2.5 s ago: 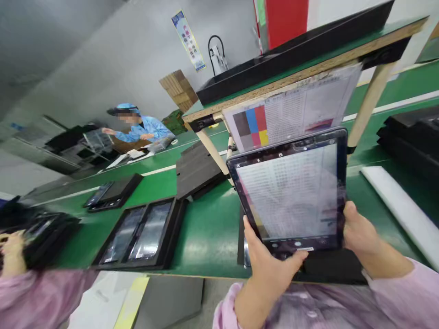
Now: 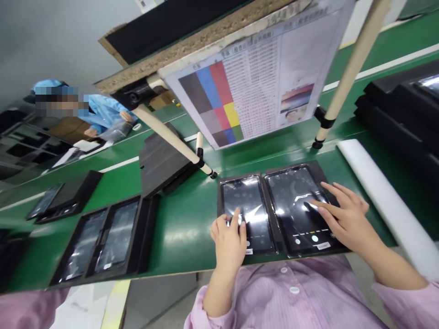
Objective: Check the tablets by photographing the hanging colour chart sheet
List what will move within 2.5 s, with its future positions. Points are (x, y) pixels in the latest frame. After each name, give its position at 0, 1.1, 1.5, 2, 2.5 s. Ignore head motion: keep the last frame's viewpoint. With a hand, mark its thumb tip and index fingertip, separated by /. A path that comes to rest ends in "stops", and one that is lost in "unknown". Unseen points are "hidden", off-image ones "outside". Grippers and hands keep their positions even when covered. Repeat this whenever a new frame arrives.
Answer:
black tablet: (299, 208) (299, 208) (313, 223) (336, 242) (337, 236)
black tablet: (247, 212) (247, 212) (240, 236) (270, 248) (268, 241)
black two-slot foam tray: (272, 212) (275, 215) (277, 223) (290, 235) (286, 221)
left hand: (238, 223)/(238, 210) (231, 237)/(215, 215) (234, 267)/(212, 220) (263, 266)/(251, 224) (307, 277)/(300, 226)
right hand: (322, 207)/(308, 203) (331, 195)/(328, 183) (331, 195)/(332, 186) (352, 229)/(341, 200) (350, 222)/(339, 199)

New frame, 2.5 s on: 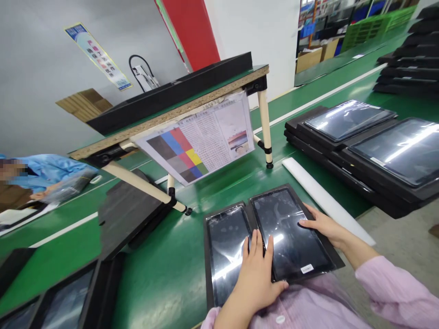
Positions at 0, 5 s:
black tablet: (17, 317) outside
black tablet: (67, 302) outside
black two-slot foam tray: (41, 309) outside
left hand: (285, 286)/(270, 237) outside
right hand: (296, 219)/(292, 204) (204, 283)/(206, 264)

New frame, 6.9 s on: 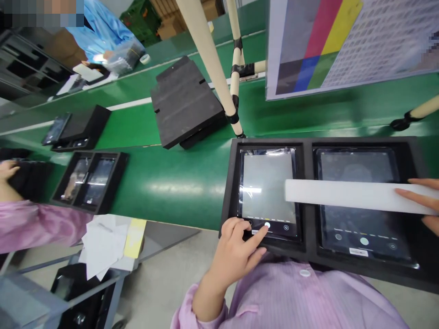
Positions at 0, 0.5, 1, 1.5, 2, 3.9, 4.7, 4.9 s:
black tablet: (269, 192) (269, 192) (269, 192) (269, 192) (269, 192) (273, 193) (328, 185) (386, 181)
black tablet: (362, 203) (362, 203) (362, 203) (362, 203) (362, 203) (358, 205) outside outside
black two-slot foam tray: (310, 199) (310, 199) (310, 199) (310, 199) (310, 199) (313, 201) (336, 274) (336, 274)
left hand: (262, 244)/(265, 228) (228, 247)/(227, 232) (299, 254)/(307, 245) (369, 263)/(376, 245) (363, 269)/(359, 248) (245, 217)/(234, 205) (275, 238)/(268, 200) (306, 245)/(291, 201)

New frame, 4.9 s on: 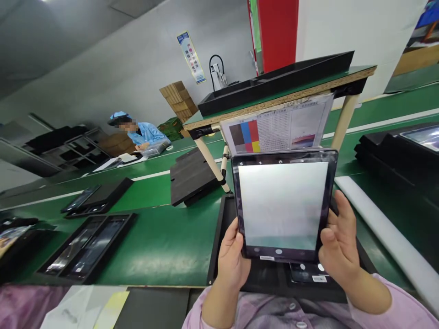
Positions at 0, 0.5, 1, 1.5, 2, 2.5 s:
black tablet: (283, 206) (282, 204) (283, 202) (283, 205) (278, 207) (274, 230)
left hand: (238, 232)/(239, 219) (284, 253)/(227, 226) (286, 253)/(232, 232) (287, 259)/(231, 236) (284, 268)/(227, 231) (234, 239)/(232, 223)
right hand: (325, 225)/(332, 192) (331, 209)/(300, 205) (327, 210)/(293, 207) (326, 216)/(291, 206) (326, 217)/(290, 205) (319, 225)/(311, 179)

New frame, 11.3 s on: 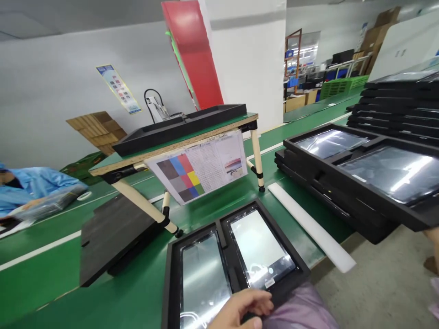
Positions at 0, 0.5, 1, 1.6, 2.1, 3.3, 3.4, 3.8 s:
white foam strip: (309, 225) (309, 225) (286, 231) (261, 237) (267, 233) (286, 195) (288, 200) (296, 222)
left hand: (257, 325)/(268, 297) outside/(244, 318) outside/(205, 321) outside/(205, 322) (258, 314)/(251, 290) outside/(217, 314) outside/(219, 313) outside/(193, 307)

